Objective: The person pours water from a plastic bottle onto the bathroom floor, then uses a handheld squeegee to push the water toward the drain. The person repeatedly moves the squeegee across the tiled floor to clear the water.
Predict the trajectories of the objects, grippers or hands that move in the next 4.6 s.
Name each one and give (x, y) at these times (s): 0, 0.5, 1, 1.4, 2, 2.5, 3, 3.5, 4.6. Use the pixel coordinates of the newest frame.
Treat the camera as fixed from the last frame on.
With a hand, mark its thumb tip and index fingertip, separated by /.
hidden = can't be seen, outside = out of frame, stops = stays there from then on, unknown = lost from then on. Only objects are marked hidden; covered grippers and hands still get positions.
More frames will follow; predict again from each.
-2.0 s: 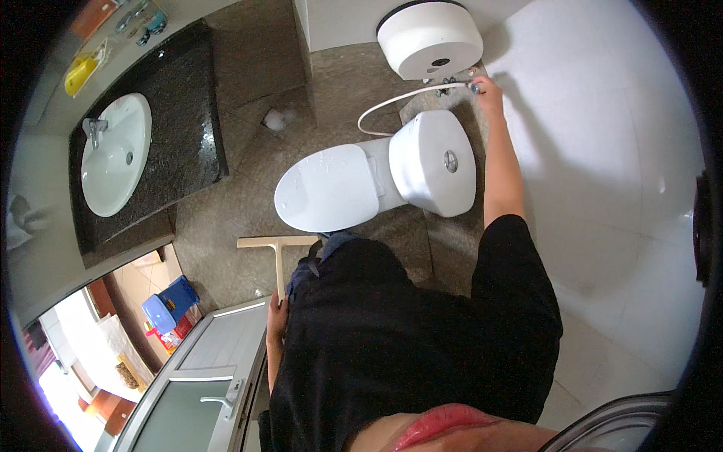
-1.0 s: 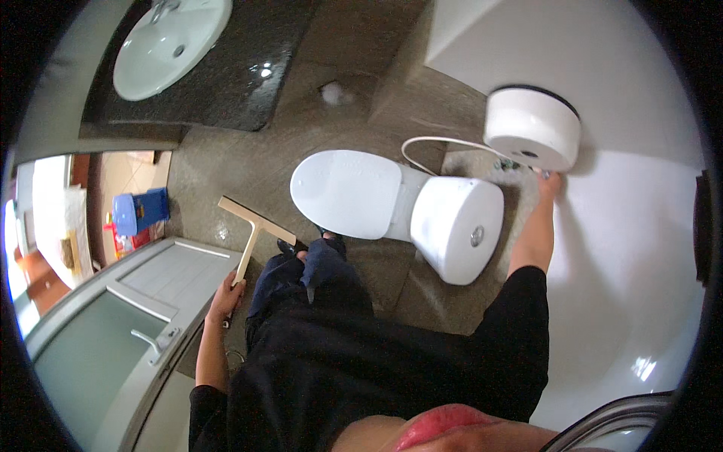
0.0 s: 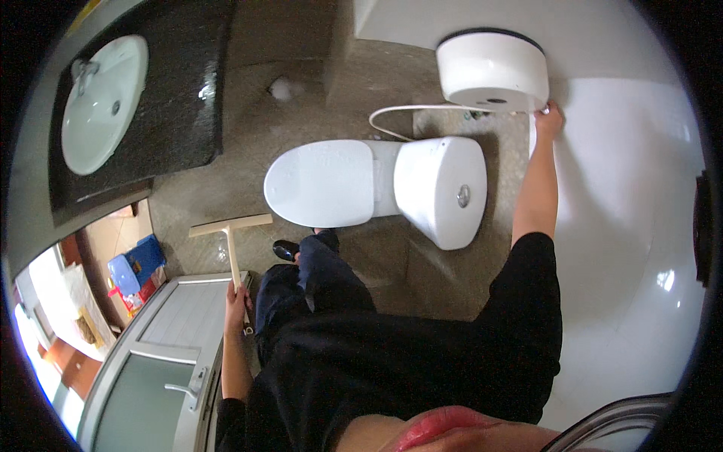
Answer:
cream handheld squeegee: (233, 249) (250, 249) (257, 231) (244, 141) (224, 34) (202, 23) (231, 126) (198, 59) (200, 95)
left hand: (242, 284)/(244, 285) (258, 282)/(259, 282) (267, 265)/(270, 265) (264, 203)/(265, 192) (231, 261)/(230, 251) (298, 345)/(298, 339) (274, 315)/(274, 307) (279, 326)/(278, 319) (267, 314)/(267, 305)
right hand: (535, 109)/(544, 102) (534, 110)/(545, 100) (309, 249)/(305, 246) (276, 210)/(276, 201) (243, 59)/(240, 75) (204, 50)/(215, 59) (258, 177)/(271, 179) (211, 71)/(215, 90) (227, 120)/(241, 132)

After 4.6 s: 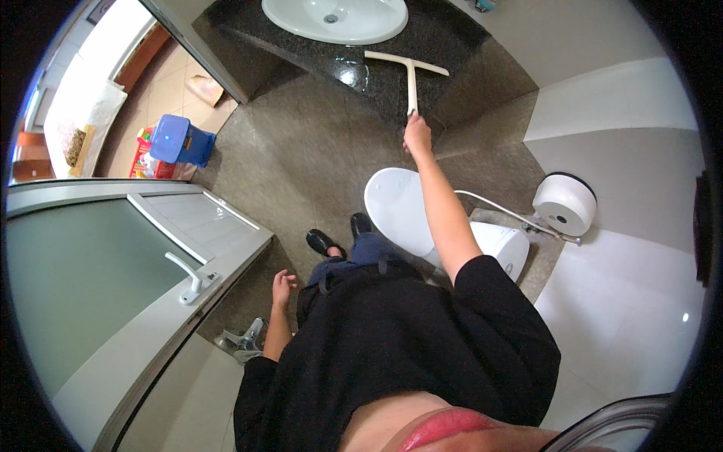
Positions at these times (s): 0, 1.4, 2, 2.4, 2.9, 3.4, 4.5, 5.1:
cream handheld squeegee: (411, 81) (436, 99) (427, 95) (355, 65) (252, 25) (306, 72) (230, 157) (347, 123)
left hand: (283, 276)/(286, 269) (289, 274)/(293, 266) (267, 235)/(269, 230) (263, 221)/(266, 215) (248, 205)/(252, 200) (261, 220)/(262, 214) (319, 174)/(313, 163) (342, 187)/(339, 186)
right hand: (415, 112)/(409, 127) (437, 137)/(427, 149) (421, 136)/(424, 143) (375, 114)/(372, 121) (273, 37)/(286, 43) (334, 103)/(343, 101) (256, 131)/(262, 128) (368, 125)/(373, 125)

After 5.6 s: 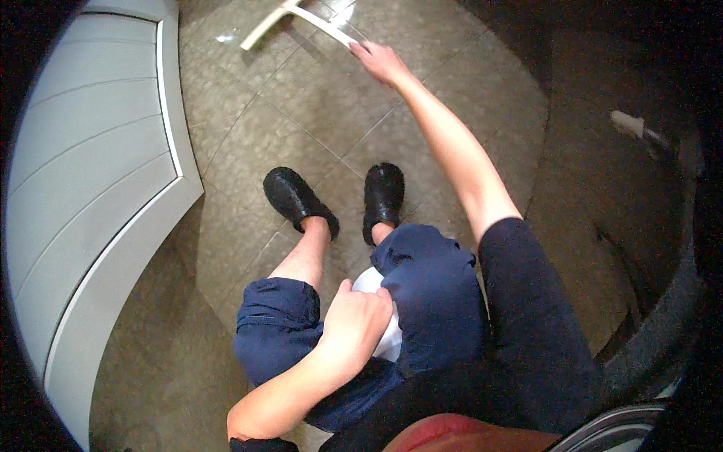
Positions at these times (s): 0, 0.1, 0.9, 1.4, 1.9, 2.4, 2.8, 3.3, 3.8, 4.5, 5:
cream handheld squeegee: (314, 19) (288, 18) (377, 60) outside (463, 135) (527, 59) (533, 57) (481, 164) (421, 23) (457, 147) (276, 90)
left hand: (374, 309)/(374, 303) (372, 314)/(371, 309) (369, 311)/(373, 286) (367, 316)/(369, 292) (374, 308)/(370, 284) (315, 294)/(323, 259) (312, 275)/(321, 251) (368, 308)/(388, 264) (342, 286)/(360, 244) (365, 260)/(366, 249) (451, 324)/(447, 303)
right hand: (352, 46)/(362, 52) (327, 37)/(341, 38) (418, 105)/(422, 101) (285, 14)/(299, 14) (478, 179)/(480, 184) (527, 79)/(523, 89) (528, 84)/(537, 79) (464, 213)/(479, 203) (418, 47)/(429, 29) (464, 195)/(473, 174) (322, 113)/(317, 92)

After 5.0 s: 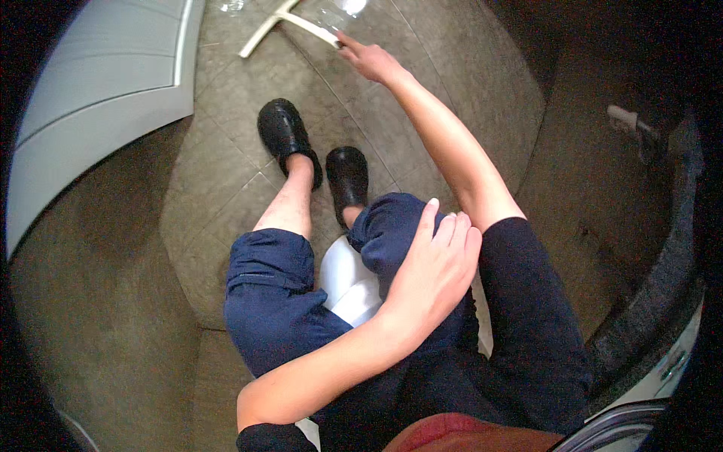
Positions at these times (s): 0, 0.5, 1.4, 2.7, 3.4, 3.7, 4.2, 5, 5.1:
cream handheld squeegee: (303, 24) (444, 128) (398, 105) (441, 137) (310, 5) (368, 64) (409, 86) (384, 44) (434, 87)
left hand: (468, 257)/(465, 231) (477, 255)/(472, 219) (461, 250)/(471, 220) (468, 252)/(472, 222) (469, 243)/(457, 236) (468, 242)/(460, 234) (471, 235)/(464, 229) (464, 257)/(458, 226) (463, 256)/(457, 229)
right hand: (341, 53)/(340, 36) (477, 166)/(475, 149) (434, 134)/(436, 133) (467, 171)/(474, 167) (351, 31)/(359, 37) (409, 99)/(412, 99) (444, 130)/(441, 126) (421, 77)/(428, 77) (460, 123)/(467, 121)

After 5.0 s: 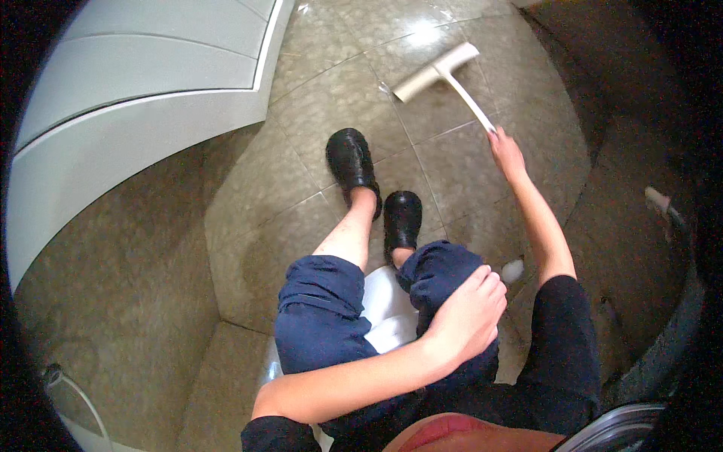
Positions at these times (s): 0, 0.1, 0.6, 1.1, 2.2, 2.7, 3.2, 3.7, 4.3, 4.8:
cream handheld squeegee: (460, 92) (498, 142) (481, 117) (457, 90) (483, 175) (455, 158) (453, 162) (309, 77) (386, 140) (406, 187)
white door with frosted glass panel: (147, 73) (147, 73) (147, 73) (147, 73) (88, 104) hidden hidden hidden hidden hidden
right hand: (489, 133)/(496, 133) (516, 184)/(522, 183) (493, 164)/(494, 175) (472, 143)/(478, 122) (488, 217)/(490, 207) (477, 221)/(477, 211) (470, 225)/(476, 209) (345, 84)/(348, 75) (433, 182)/(433, 160) (453, 232)/(456, 215)

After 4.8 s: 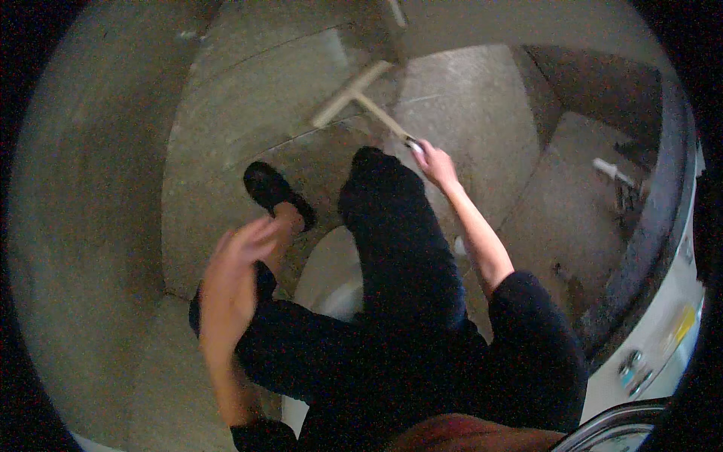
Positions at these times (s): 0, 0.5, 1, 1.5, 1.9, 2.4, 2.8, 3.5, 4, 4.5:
cream handheld squeegee: (375, 111) (332, 118) (451, 195) (393, 115) (342, 84) (374, 64) (416, 77) (275, 156) (224, 261) (226, 214)
left hand: (250, 255)/(263, 228) (204, 340)/(205, 327) (175, 340)/(178, 328) (196, 301)/(199, 290) (258, 276)/(262, 262) (273, 273)/(250, 259) (268, 345)/(247, 343) (309, 368)/(290, 366) (323, 372)/(325, 364) (306, 392)/(312, 380)
right hand: (414, 153)/(417, 141) (369, 133)/(377, 130) (481, 215)/(487, 216) (425, 151)/(430, 168) (377, 106)/(386, 107) (403, 75)/(407, 74) (434, 90)/(438, 86) (316, 137)/(327, 118) (220, 246)/(217, 222) (232, 189)/(231, 174)

